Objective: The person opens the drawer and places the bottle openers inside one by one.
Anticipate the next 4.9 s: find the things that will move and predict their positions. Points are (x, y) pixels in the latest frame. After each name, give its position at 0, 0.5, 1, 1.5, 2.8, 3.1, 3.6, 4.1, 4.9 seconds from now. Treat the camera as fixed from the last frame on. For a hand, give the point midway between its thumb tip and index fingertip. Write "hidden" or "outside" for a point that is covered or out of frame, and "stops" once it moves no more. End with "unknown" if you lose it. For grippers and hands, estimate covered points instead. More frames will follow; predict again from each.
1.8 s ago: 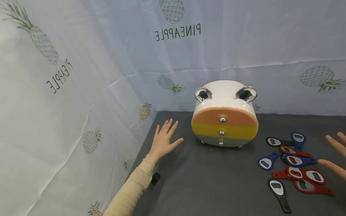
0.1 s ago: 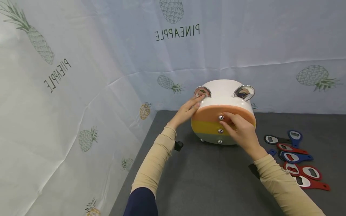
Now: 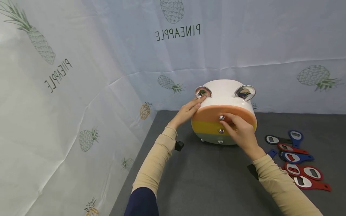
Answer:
orange drawer: (223, 115) (222, 115) (224, 119) (225, 125) stops
right hand: (223, 120) (222, 121) (222, 128) (223, 139) (269, 146) (288, 150) (281, 168) (275, 182) (277, 186)

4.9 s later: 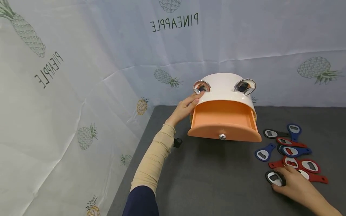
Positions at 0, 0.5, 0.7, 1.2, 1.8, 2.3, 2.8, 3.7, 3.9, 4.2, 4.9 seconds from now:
black bottle opener: (279, 182) (283, 166) (286, 157) (278, 133) (252, 110) (233, 111) (223, 118) (218, 119) stops
right hand: (276, 180) (280, 166) (282, 157) (273, 133) (250, 110) (230, 111) (219, 117) (212, 119) (213, 118) (214, 116) (230, 113)

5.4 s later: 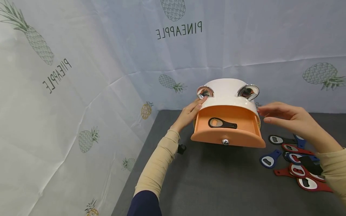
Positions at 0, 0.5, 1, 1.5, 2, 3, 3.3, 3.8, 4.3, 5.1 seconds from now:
blue bottle opener: (271, 158) (271, 158) (271, 158) (272, 159) (267, 156) (287, 134) (291, 127) (279, 118) (256, 110) (225, 118)
right hand: (266, 116) (279, 133) (277, 149) (276, 158) (277, 159) (296, 137) (301, 130) (290, 122) (265, 114) (233, 120)

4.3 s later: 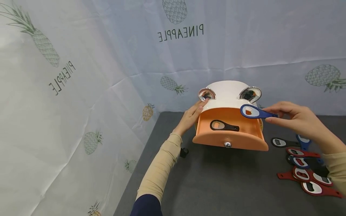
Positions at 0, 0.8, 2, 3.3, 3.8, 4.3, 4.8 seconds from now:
blue bottle opener: (258, 113) (227, 120) (221, 126) stops
right hand: (268, 117) (235, 123) (228, 127) (254, 116) (288, 125) (306, 150) (310, 160)

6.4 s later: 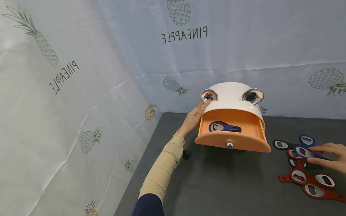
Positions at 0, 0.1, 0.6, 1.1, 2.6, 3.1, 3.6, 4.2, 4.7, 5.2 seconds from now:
blue bottle opener: (310, 154) (308, 150) (280, 123) (250, 118) (232, 127) stops
right hand: (312, 157) (309, 154) (282, 126) (252, 120) (231, 129) (234, 126) (245, 129) (240, 151) (230, 149) (231, 139)

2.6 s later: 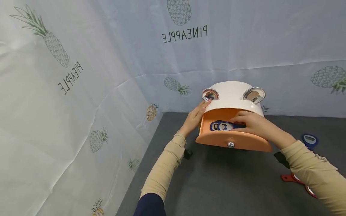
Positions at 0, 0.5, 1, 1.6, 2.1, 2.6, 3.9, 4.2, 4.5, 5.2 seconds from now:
orange drawer: (233, 131) (233, 131) (233, 131) (233, 131) (232, 130) (231, 126) (231, 117) stops
right hand: (232, 128) (235, 126) (245, 129) (240, 151) (230, 149) (231, 139) (233, 125) (233, 135) (230, 138) (229, 140)

